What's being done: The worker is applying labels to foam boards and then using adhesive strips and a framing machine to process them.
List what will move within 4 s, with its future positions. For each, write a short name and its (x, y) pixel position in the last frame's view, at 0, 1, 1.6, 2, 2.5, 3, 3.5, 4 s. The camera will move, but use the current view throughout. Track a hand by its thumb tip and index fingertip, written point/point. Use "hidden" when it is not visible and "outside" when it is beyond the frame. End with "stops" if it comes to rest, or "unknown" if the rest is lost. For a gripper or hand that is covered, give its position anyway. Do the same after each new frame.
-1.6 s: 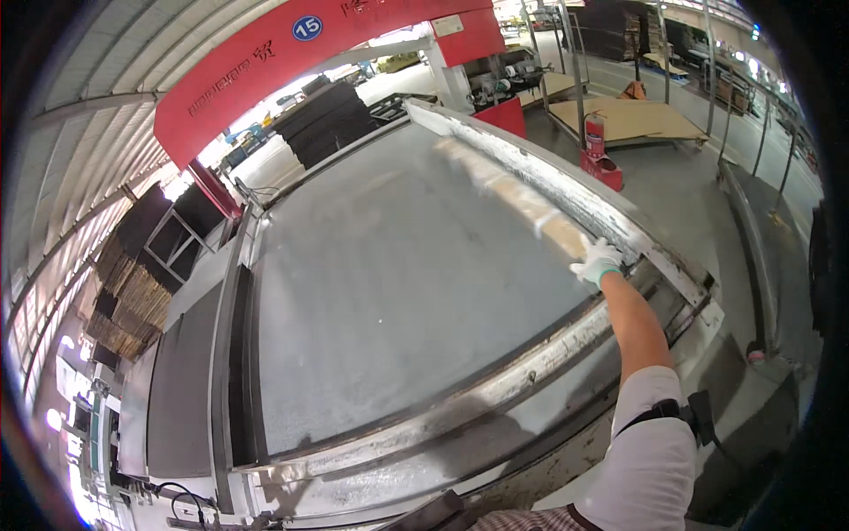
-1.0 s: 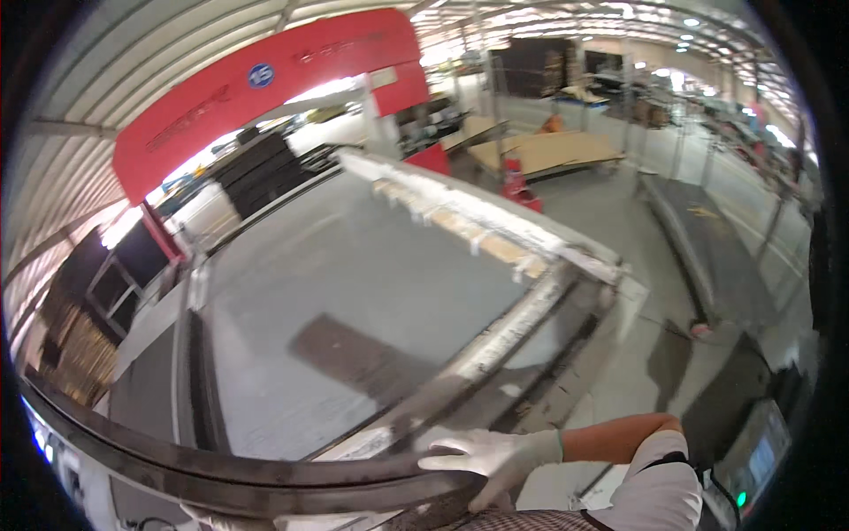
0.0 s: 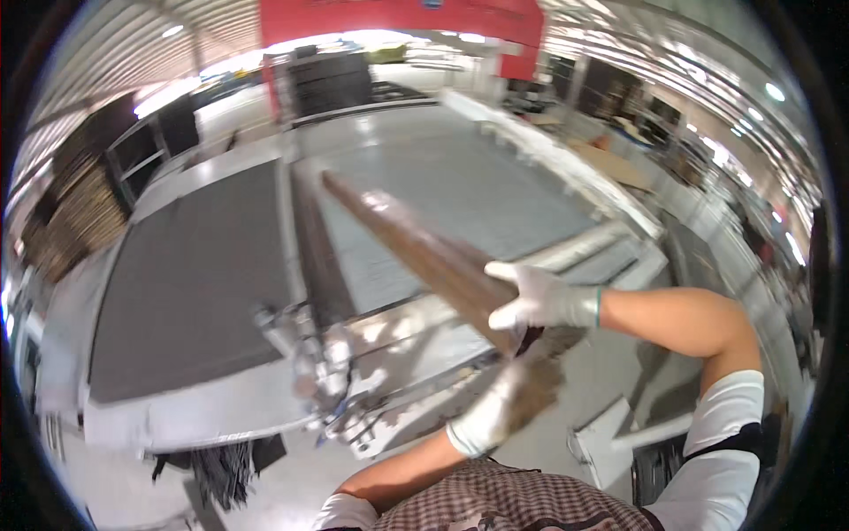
long rusty metal bar: (414, 259) (302, 237) (330, 218) (310, 248) (273, 244) (333, 255) (280, 241) (214, 249)
long rusty metal bar: (428, 250) (310, 231) (351, 217) (341, 249) (323, 244) (331, 222) stops
long dark metal bar: hidden (99, 306) (99, 306) (99, 306) (99, 306) (101, 301) (98, 301) (78, 317)
stack of dark gray foam sheets: (192, 285) (192, 285) (192, 285) (192, 285) (192, 285) (192, 285) (158, 283) (119, 306)
left hand: (510, 384)/(535, 365) (156, 449)/(175, 450) (171, 402)/(186, 408) (178, 395)/(191, 400) (113, 378)/(130, 380) (89, 370)/(81, 376) (86, 371)/(80, 377) (75, 394)/(71, 397)
right hand: (494, 323)/(490, 268) (361, 98)/(374, 90) (357, 227)/(371, 232) (340, 238)/(341, 244) (309, 261)/(316, 245) (384, 336)/(393, 340) (300, 260)/(315, 257) (244, 280)/(255, 266)

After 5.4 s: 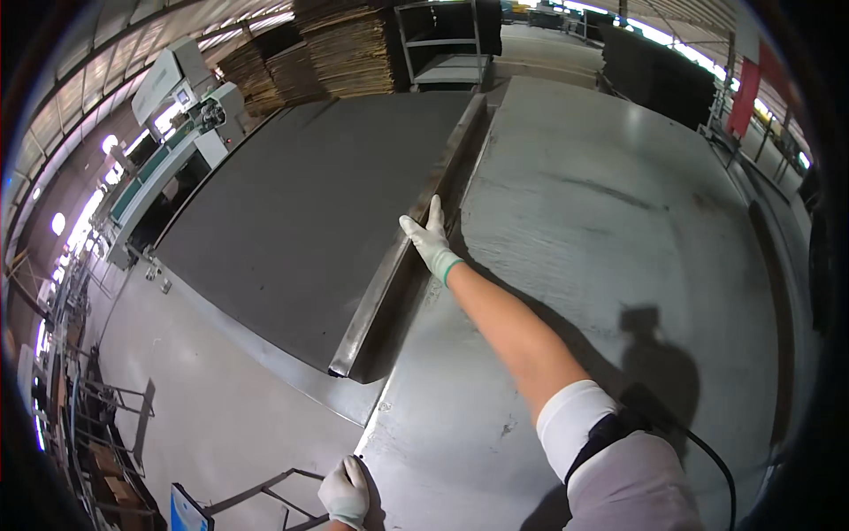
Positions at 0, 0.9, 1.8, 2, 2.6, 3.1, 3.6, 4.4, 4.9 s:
left hand: (351, 460)/(352, 469) (411, 439)/(395, 423) unknown
right hand: (401, 217)/(438, 193) outside unknown

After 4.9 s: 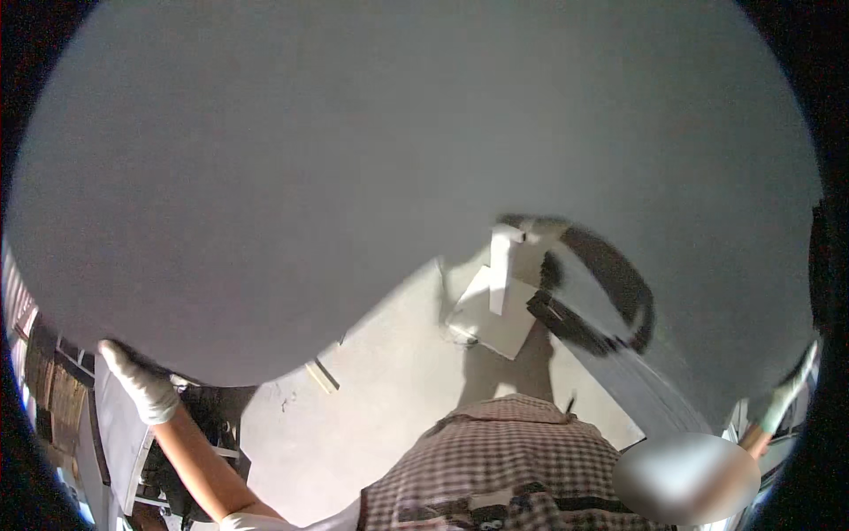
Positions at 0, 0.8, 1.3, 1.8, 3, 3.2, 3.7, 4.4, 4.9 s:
large dark gray foam board: (438, 146) (175, 125) (179, 137) (188, 175) (227, 233) (231, 235) (236, 232) (206, 246) (206, 246)
left hand: (100, 349)/(105, 313) (79, 392)/(72, 397) (87, 328)/(89, 332) (111, 326)/(117, 328) (151, 331)/(156, 344) (148, 331)/(153, 339) (153, 339)/(156, 349) (169, 297)/(166, 295) (194, 296)/(191, 298)
right hand: (796, 347)/(810, 326) (436, 59)/(432, 49) (319, 80)/(314, 81) (316, 133)/(315, 137) (291, 163)/(301, 161) (289, 162)/(302, 158) (299, 161)/(303, 158) (340, 215)/(337, 210) (480, 200)/(481, 198)

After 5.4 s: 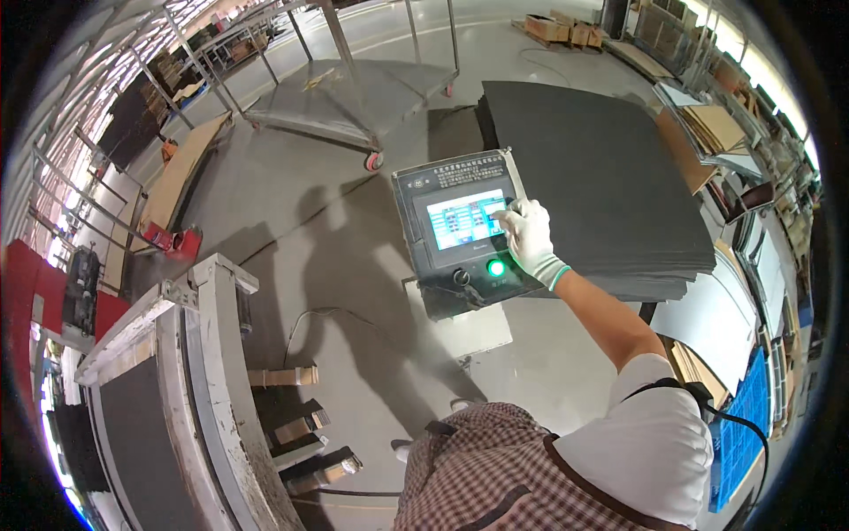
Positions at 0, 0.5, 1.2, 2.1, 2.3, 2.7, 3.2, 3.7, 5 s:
left hand: outside outside outside/(471, 530) outside outside outside outside outside outside
right hand: (504, 224)/(499, 219) (512, 229)/(513, 228) (494, 207)/(489, 193) outside outside outside outside outside outside

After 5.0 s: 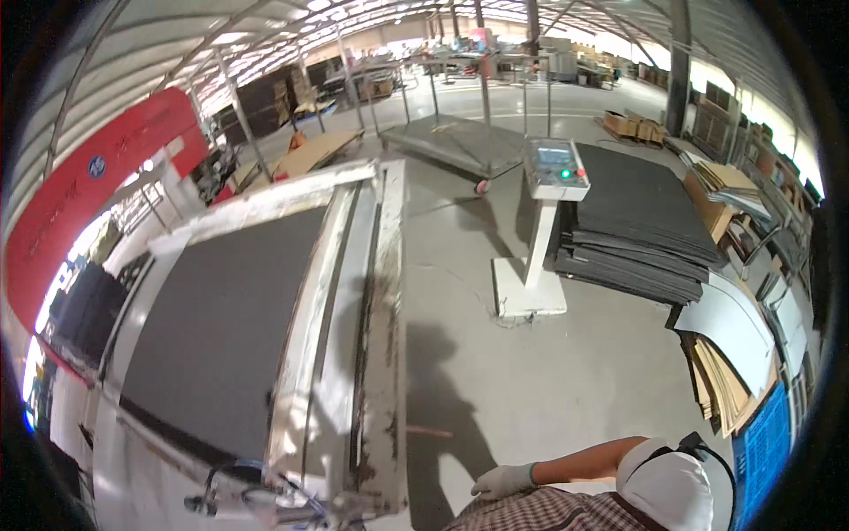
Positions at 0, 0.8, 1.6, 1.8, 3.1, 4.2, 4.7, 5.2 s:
left hand: outside (446, 398)/(426, 394) (515, 415)/(507, 424) (542, 413)/(533, 423) outside outside (184, 459)/(180, 459) (167, 438)/(164, 437)
right hand: (480, 498)/(475, 494) (563, 221)/(565, 221) (569, 165)/(567, 160) (528, 228)/(521, 219) (339, 450)/(331, 447) (236, 418)/(233, 411) (222, 413)/(220, 408) (232, 412)/(229, 406)

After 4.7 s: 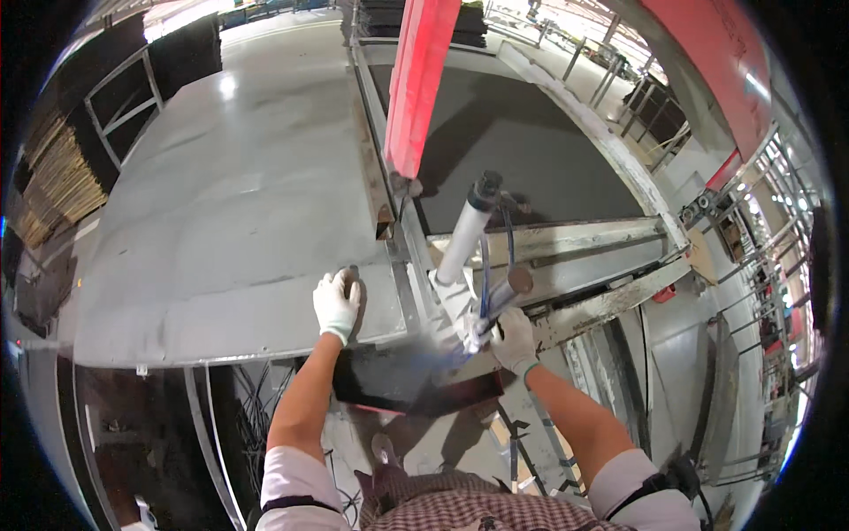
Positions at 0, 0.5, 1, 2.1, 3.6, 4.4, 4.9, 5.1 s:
long rusty metal bar: (370, 153) (370, 153) (370, 153) (370, 153) (370, 153) (409, 278) (442, 224) (475, 234)
bunch of black foam strips: hidden hidden hidden hidden (508, 320) (245, 385) stops
left hand: (358, 283)/(349, 273) (357, 227)/(352, 220) (299, 293)/(297, 280) (331, 227)/(332, 221) (527, 437)/(526, 420) (485, 325)/(448, 301) (464, 251)/(445, 242) (448, 296)/(425, 265)
right hand: (494, 324)/(495, 316) (494, 329)/(496, 319) (478, 322)/(479, 311) (495, 373)/(495, 360) (599, 394)/(600, 393) (597, 402)/(598, 398) (602, 401)/(603, 396) (605, 403)/(605, 398)

